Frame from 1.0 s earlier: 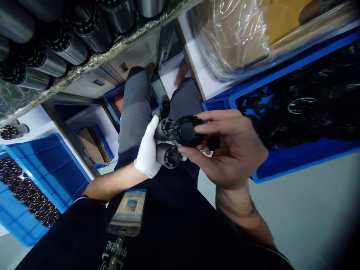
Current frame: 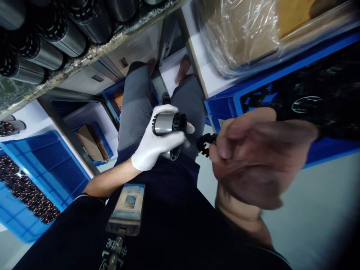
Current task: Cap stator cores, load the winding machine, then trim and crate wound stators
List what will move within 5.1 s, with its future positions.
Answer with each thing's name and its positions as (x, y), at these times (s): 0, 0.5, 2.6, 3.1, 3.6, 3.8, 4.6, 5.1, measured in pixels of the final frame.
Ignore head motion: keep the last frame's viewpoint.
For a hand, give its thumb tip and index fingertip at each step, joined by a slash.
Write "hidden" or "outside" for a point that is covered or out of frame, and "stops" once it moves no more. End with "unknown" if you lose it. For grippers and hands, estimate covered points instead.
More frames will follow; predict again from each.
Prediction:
pair of steel stator cores: (169, 130) (160, 129) hidden hidden hidden hidden hidden hidden
black plastic end cap: (180, 121) (169, 122) hidden hidden hidden hidden hidden hidden
black plastic end cap: (206, 144) (194, 141) hidden hidden hidden hidden hidden hidden
handful of black plastic end caps: hidden hidden hidden hidden hidden hidden (269, 101) (313, 141)
left hand: (195, 136)/(177, 114) (185, 132)/(171, 113) unknown
right hand: (223, 155)/(232, 119) (198, 141)/(205, 127) unknown

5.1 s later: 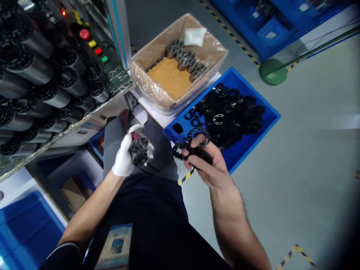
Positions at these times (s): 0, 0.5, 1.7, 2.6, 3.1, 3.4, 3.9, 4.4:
pair of steel stator cores: (139, 149) (129, 169) (115, 156) (113, 162) (112, 166) (122, 167) (134, 168) (130, 171)
handful of black plastic end caps: (193, 148) (151, 155) (137, 169) (138, 173) (139, 175) (148, 162) (145, 161) (141, 163)
left hand: (133, 128)/(149, 126) (118, 152)/(138, 151) (97, 141)/(116, 138) unknown
right hand: (186, 155)/(189, 146) (142, 158)/(138, 157) (126, 172)/(122, 163) (127, 174)/(119, 164) (123, 188)/(126, 169) (138, 167)/(140, 160) (136, 171)/(137, 155) (134, 172)/(135, 154)

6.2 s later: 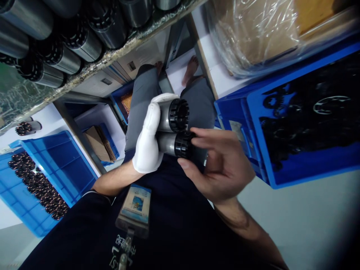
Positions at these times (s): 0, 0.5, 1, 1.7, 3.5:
pair of steel stator cores: (170, 127) (171, 131) (170, 137) outside hidden
handful of black plastic end caps: (185, 145) (178, 147) hidden hidden hidden
left hand: (156, 102)/(177, 100) (163, 105)/(180, 103) (172, 157)/(200, 109) outside (58, 170)/(59, 173)
right hand: (178, 154)/(190, 144) (171, 153)/(180, 144) (141, 168)/(146, 80) (181, 134)/(183, 117) (162, 151)/(152, 148)

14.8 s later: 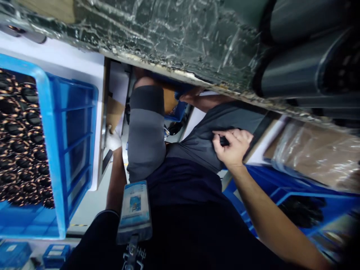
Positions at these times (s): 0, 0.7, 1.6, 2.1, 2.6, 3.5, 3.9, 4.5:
brown cardboard sheet: (115, 116) (70, 196) hidden hidden hidden outside outside outside
left hand: (125, 132)/(121, 128) (52, 260)/(39, 266) outside unknown
right hand: (215, 135)/(212, 134) (155, 133)/(150, 106) unknown

